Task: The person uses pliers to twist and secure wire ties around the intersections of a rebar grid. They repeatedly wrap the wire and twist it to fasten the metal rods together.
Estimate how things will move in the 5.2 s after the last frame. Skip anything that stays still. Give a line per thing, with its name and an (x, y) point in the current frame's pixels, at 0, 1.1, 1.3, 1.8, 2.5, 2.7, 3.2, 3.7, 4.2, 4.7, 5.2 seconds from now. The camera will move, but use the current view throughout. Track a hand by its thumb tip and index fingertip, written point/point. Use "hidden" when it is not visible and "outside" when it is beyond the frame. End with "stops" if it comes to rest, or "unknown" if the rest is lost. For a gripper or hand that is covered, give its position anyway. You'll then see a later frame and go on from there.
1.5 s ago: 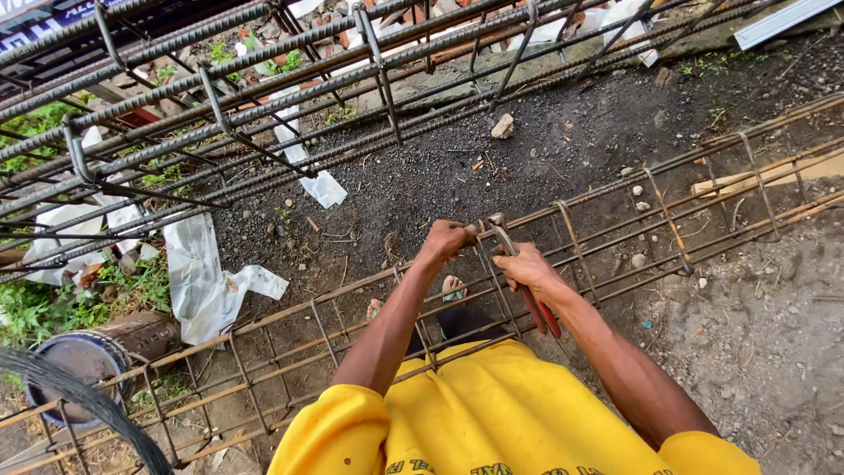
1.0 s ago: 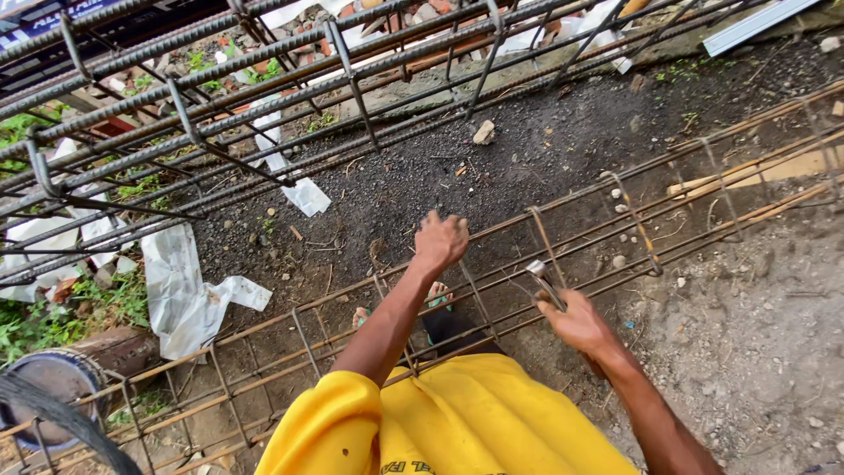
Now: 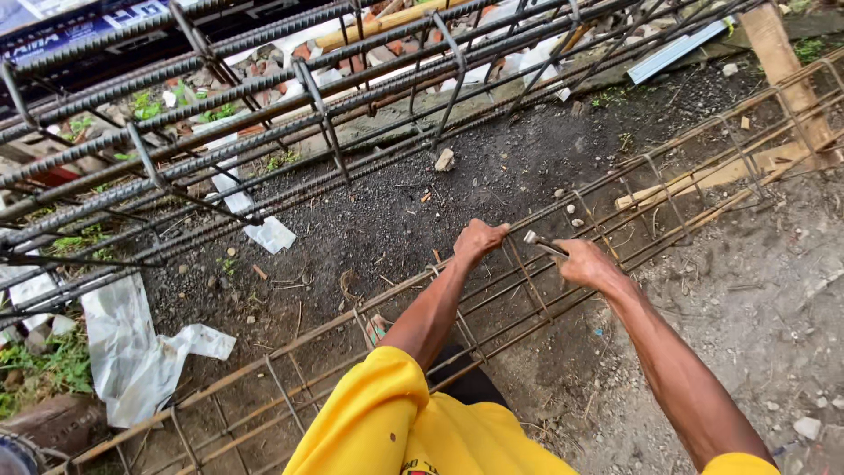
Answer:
red-handled pliers: (570, 256) (549, 211) (529, 204) (528, 205) (536, 215) (561, 189) (556, 173) (543, 170) (560, 195) (561, 174) (554, 184)
thin piece of tie wire: hidden hidden hidden hidden (514, 229) (538, 218) (565, 218) (558, 220) (574, 216) hidden hidden
left hand: (513, 233)/(492, 247) (516, 230)/(503, 238) (523, 230)/(513, 240) (516, 235)/(507, 237) (516, 237)/(505, 241) (508, 228)/(504, 239) (502, 225)/(499, 227) (499, 224)/(497, 226) (552, 216)/(531, 194) (549, 203)/(537, 191) (549, 208)/(537, 178)
right hand: (555, 271)/(553, 259) (533, 227)/(531, 230) (516, 222)/(513, 223) (511, 223)/(514, 220) (498, 212)/(507, 219) (546, 200)/(527, 190) (572, 187)/(548, 192) (547, 186)/(536, 191) (557, 202)/(556, 199) (576, 197)/(533, 172) (558, 209)/(566, 180)

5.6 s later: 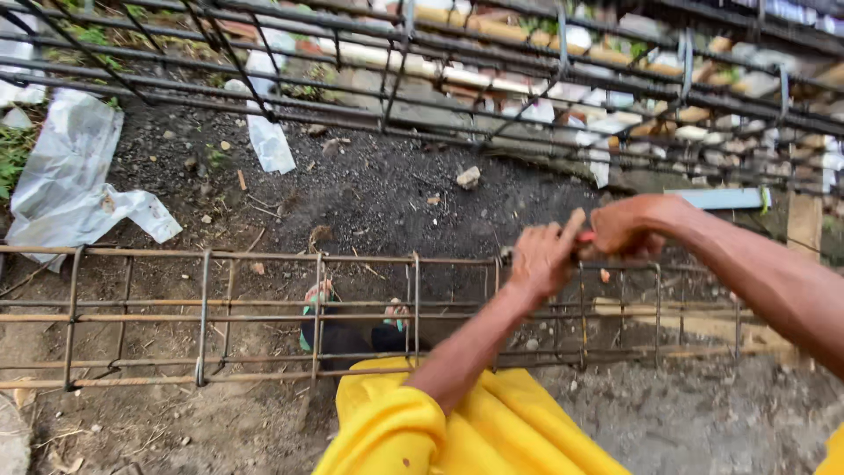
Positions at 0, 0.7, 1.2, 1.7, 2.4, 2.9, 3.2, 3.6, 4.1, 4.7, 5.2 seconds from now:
red-handled pliers: (575, 243) (574, 243) (575, 226) (586, 239) (576, 257) (605, 322) (510, 398) (452, 416) outside outside outside
thin piece of tie wire: hidden hidden hidden hidden hidden hidden (464, 377) (389, 388) hidden hidden hidden
left hand: (567, 264)/(583, 221) (577, 253)/(575, 230) (585, 254)/(571, 250) (582, 260)/(594, 244) (585, 263)/(576, 249) (574, 337)/(578, 304) (474, 381)/(471, 380) (407, 401)/(406, 405) outside outside outside
right hand: (599, 263)/(613, 258) (616, 249)/(605, 241) (617, 258)/(575, 225) (617, 235)/(585, 215) (612, 262)/(609, 249) (628, 333)/(628, 331) (540, 424)/(534, 415) (475, 446)/(471, 431) outside outside outside

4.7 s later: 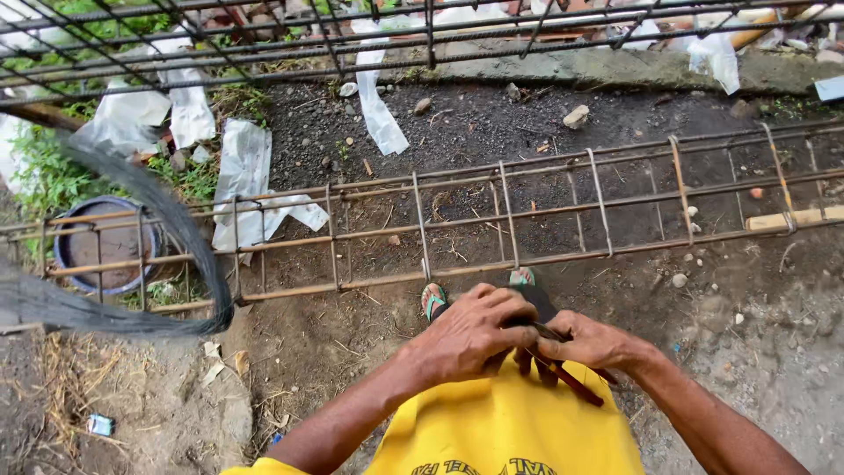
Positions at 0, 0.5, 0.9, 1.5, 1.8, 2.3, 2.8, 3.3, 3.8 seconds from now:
red-handled pliers: (554, 359) (551, 330) (579, 318) (658, 324) (623, 343) (631, 347) (611, 383) (540, 337) (471, 319)
thin piece of tie wire: hidden hidden hidden (580, 321) (589, 314) (527, 326) (543, 348) (501, 324) hidden
left hand: (521, 334)/(535, 339) (525, 326)/(539, 318) (550, 336)/(552, 324) (581, 321)/(577, 313) (575, 311)/(573, 298) (498, 313)/(496, 305) (517, 318)/(515, 313) (472, 300)/(479, 298) (393, 274)/(394, 267)
right hand: (530, 340)/(543, 369) (522, 320)/(532, 343) (574, 305)/(553, 306) (635, 337)/(629, 343) (611, 335)/(592, 325) (606, 353)/(613, 374) (596, 390)/(602, 399) (525, 339)/(528, 347) (468, 324)/(465, 314)

